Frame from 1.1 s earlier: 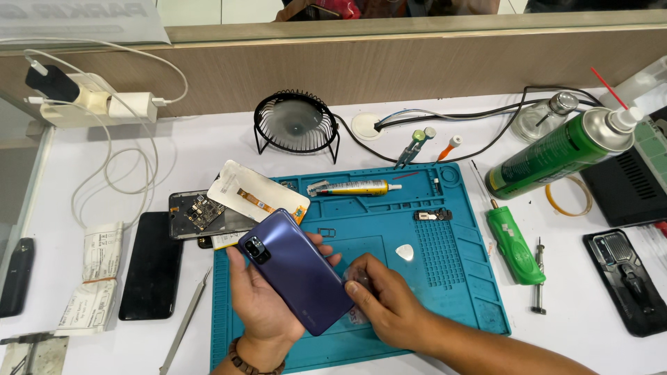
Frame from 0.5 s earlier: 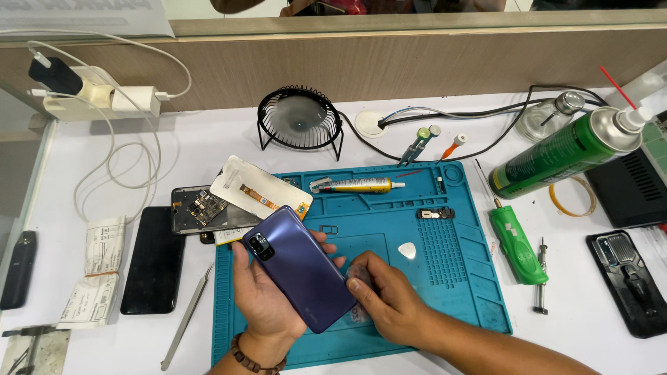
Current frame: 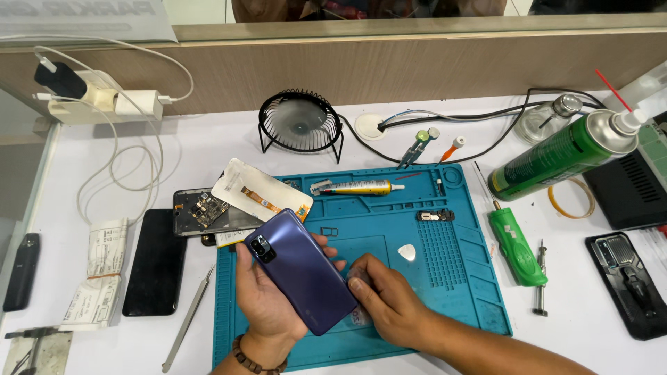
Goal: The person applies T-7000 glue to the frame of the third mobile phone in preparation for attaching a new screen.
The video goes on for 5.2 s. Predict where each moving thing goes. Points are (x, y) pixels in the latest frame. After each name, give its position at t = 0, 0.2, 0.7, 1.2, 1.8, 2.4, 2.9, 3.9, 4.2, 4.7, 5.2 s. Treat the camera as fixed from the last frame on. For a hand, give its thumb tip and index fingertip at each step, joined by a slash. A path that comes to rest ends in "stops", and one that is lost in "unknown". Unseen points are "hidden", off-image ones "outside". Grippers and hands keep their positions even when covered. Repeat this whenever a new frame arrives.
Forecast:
clear plastic pry sheet: (361, 299) (361, 301) (359, 306) (354, 303) (358, 302) (354, 287) hidden hidden hidden hidden hidden
right hand: (353, 286)/(354, 295) (353, 287)/(355, 297) (355, 285)/(359, 296) (352, 286)/(354, 294) (358, 283)/(357, 292) (359, 294)/(356, 255) (333, 344)/(325, 292) (331, 329)/(325, 292) (330, 328)/(326, 293) (331, 329)/(325, 294) (339, 326)/(330, 295)

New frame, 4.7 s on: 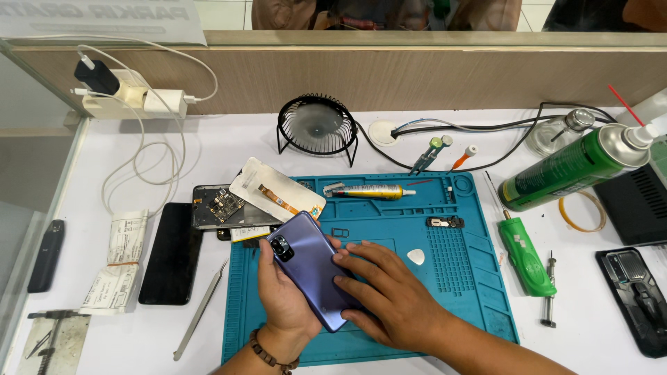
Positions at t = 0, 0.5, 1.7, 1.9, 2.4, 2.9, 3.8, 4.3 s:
right hand: (343, 321)/(338, 288) (351, 318)/(343, 289) (413, 272)/(411, 264) (394, 277)/(397, 274) (399, 277)/(393, 264) (365, 290)/(374, 297) (365, 289)/(374, 299) (361, 298)/(369, 295)

